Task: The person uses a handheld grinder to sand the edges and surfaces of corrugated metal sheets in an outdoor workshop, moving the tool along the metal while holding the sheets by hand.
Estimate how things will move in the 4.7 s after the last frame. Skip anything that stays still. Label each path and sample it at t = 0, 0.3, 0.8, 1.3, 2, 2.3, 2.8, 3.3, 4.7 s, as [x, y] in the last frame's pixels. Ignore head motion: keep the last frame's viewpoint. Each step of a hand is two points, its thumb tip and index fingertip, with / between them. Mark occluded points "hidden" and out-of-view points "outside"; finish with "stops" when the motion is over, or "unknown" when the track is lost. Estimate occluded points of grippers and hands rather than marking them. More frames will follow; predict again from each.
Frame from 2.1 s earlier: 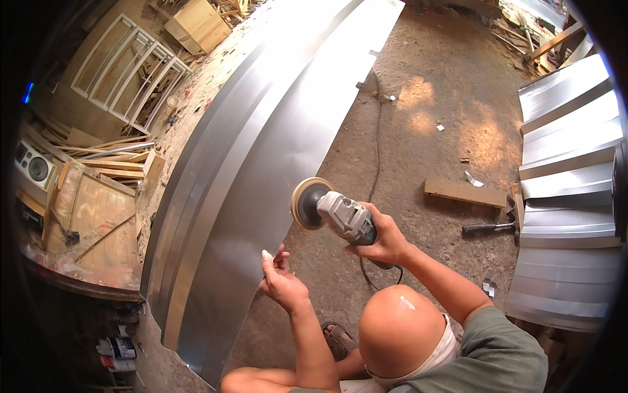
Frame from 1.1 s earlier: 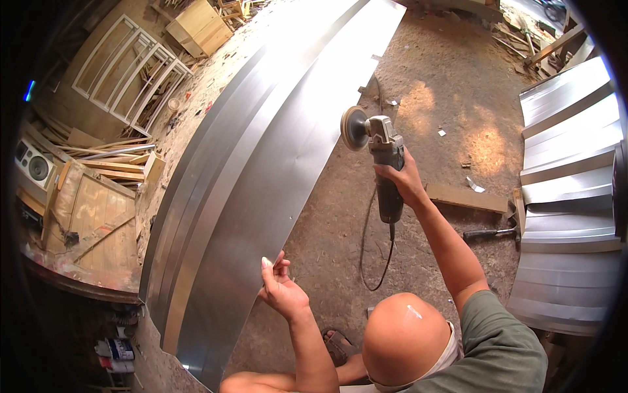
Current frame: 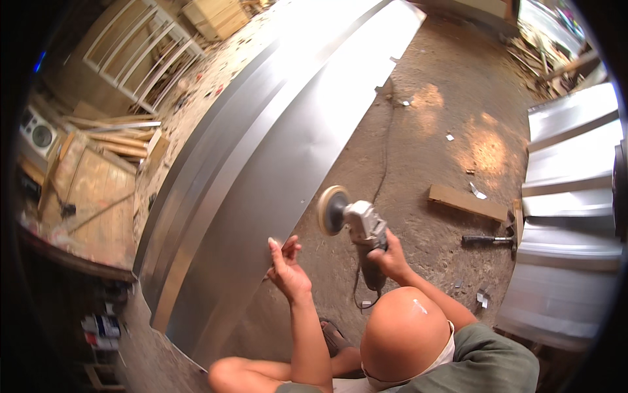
corded angle grinder with sanding disc: [362, 229] [395, 227] [339, 259] [310, 283] [360, 212] [391, 177] [427, 218] [426, 221] [427, 236]
long corrugated metal sheet: [267, 152] [255, 178] [253, 189] [258, 182] [255, 184] [257, 180] [250, 193] [242, 207] [265, 156]
left hand: [271, 243]/[284, 238] [267, 268]/[293, 251] [245, 296]/[259, 286] [248, 296]/[261, 289] [241, 297]/[260, 291] [243, 297]/[261, 291] [301, 229]/[315, 217] [288, 243]/[300, 239] [330, 210]/[335, 199]
right hand: [369, 250]/[368, 226] [413, 235]/[399, 226] [350, 290]/[348, 245] [330, 308]/[317, 265] [360, 235]/[363, 204] [388, 189]/[392, 172] [427, 224]/[430, 213] [424, 231]/[428, 216] [423, 252]/[429, 234]

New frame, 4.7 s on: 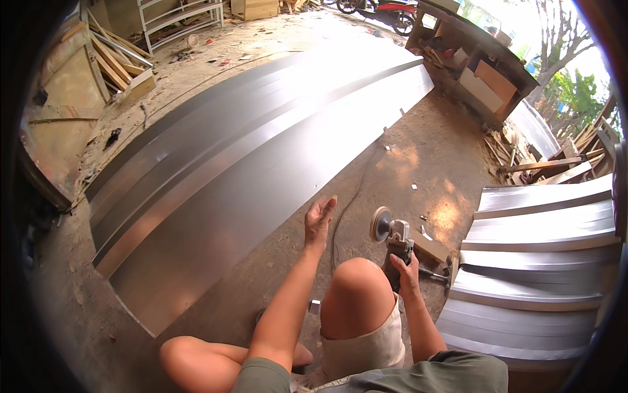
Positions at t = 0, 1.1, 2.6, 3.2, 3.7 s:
corded angle grinder with sanding disc: [396, 246] [427, 230] hidden hidden hidden
left hand: [331, 200]/[327, 196] [311, 279]/[305, 281] [54, 263]/[59, 274] [53, 276]/[54, 283] [383, 159]/[312, 234]
right hand: [393, 256]/[397, 246] [426, 223]/[425, 223] unknown

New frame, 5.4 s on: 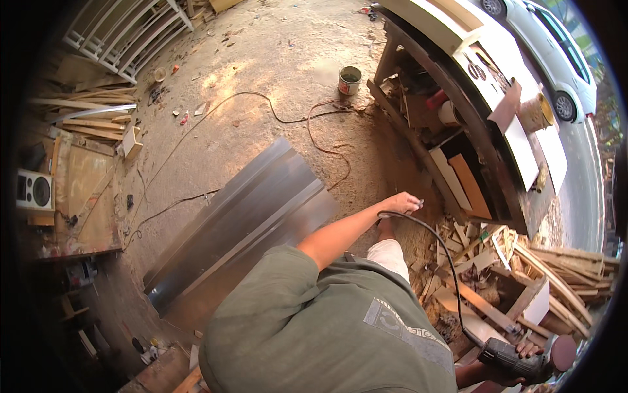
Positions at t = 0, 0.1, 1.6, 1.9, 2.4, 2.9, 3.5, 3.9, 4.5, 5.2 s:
corded angle grinder with sanding disc: [525, 361] [540, 331] outside [170, 27] [170, 76] [213, 122] [260, 119] [261, 117] [261, 122] [227, 154]
long corrugated metal sheet: [240, 226] [240, 226] [240, 226] [240, 226] [240, 226] [256, 186] [261, 177] [261, 176] [261, 177] [262, 191]
left hand: [418, 208]/[421, 209] [422, 183]/[426, 183] [270, 40]/[270, 39] [242, 48]/[244, 48] [289, 135]/[293, 136] [284, 146]/[286, 144] [282, 143]/[283, 141] [282, 143]/[283, 141] [283, 143]/[283, 143] [291, 140]/[293, 144]
right hand: [520, 378]/[542, 343] [540, 346]/[556, 310] outside [161, 21]/[160, 35] [166, 76]/[168, 82] [218, 111]/[210, 125] [258, 106]/[252, 124] [260, 105]/[252, 123] [258, 109]/[253, 127] [230, 144]/[223, 157]

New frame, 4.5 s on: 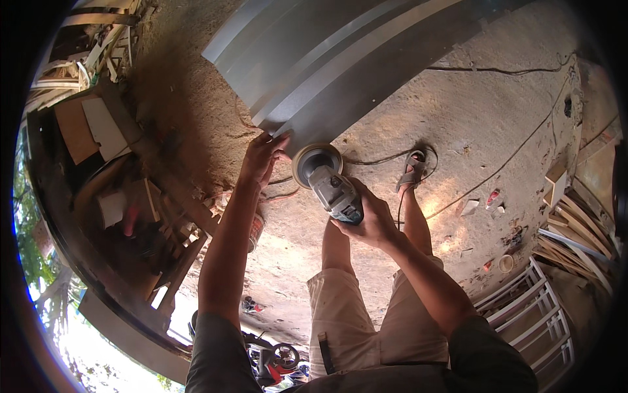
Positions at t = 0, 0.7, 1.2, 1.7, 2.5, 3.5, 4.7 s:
corded angle grinder with sanding disc: [331, 187] [427, 116] [467, 114] [450, 113] [441, 111] [415, 128] [321, 215]
long corrugated metal sheet: [339, 54] [426, 27] [447, 20] [461, 18] [453, 9] [422, 6] [395, 10]
left hand: [284, 133]/[286, 134] [272, 139]/[271, 132] [272, 137]/[267, 137] [277, 133]/[271, 136] [280, 133]/[277, 133] [286, 132]/[285, 130] [285, 130]/[280, 132]
right hand: [339, 219]/[351, 176] [419, 140]/[436, 109] [478, 104]/[464, 98] [467, 112]/[443, 103] [449, 106]/[429, 102] [424, 123]/[403, 118] [322, 210]/[312, 221]

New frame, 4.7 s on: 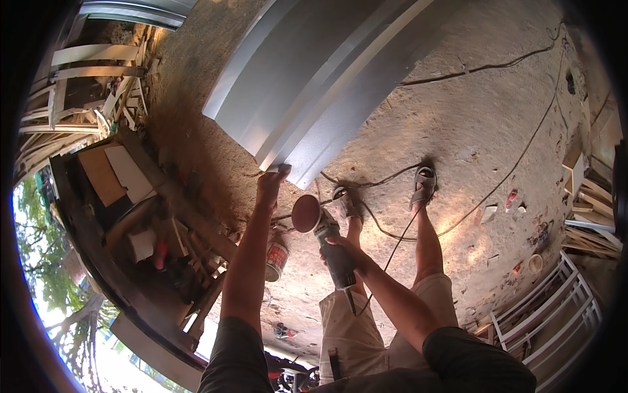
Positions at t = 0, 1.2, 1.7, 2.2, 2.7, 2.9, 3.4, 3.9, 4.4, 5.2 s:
corded angle grinder with sanding disc: [330, 244] [466, 106] [458, 94] [455, 96] [455, 95] [456, 96] [455, 93] [455, 93] [455, 91] [493, 83]
long corrugated metal sheet: [324, 64] [376, 24] [371, 26] [368, 26] [371, 21] [373, 21] [373, 23] [377, 20] [380, 19] outside
left hand: [288, 171]/[285, 172] [356, 113]/[359, 112] [361, 119]/[364, 116] [363, 126]/[364, 121] [365, 120]/[368, 119] [367, 121]/[369, 119] [367, 124]/[369, 122] [368, 124]/[368, 121] [366, 122]/[366, 121] [424, 91]/[413, 73]
right hand: [329, 239]/[322, 249] [471, 91]/[455, 101] [460, 78]/[445, 90] [457, 78]/[446, 92] [457, 79]/[449, 93] [458, 81]/[449, 93] [457, 79]/[447, 92] [457, 78]/[448, 91] [457, 76]/[447, 89] [493, 69]/[483, 78]

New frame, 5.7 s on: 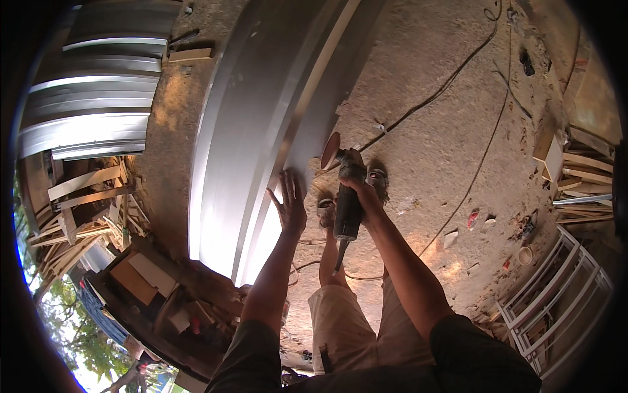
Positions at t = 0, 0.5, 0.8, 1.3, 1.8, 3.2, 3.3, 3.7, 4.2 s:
corded angle grinder with sanding disc: [348, 189] [348, 189] [348, 185] [355, 168] [356, 165] [345, 192] [346, 192] [346, 191] [364, 171]
long corrugated metal sheet: [272, 118] [275, 109] [284, 91] [286, 80] [287, 78] [282, 87] stops
right hand: [345, 179]/[343, 183] [343, 181]/[342, 186] [342, 177]/[341, 180] [349, 159]/[348, 162] [350, 157]/[350, 159] [341, 182]/[339, 187] [341, 182]/[339, 188] [344, 182]/[338, 188] [357, 165]/[359, 164]

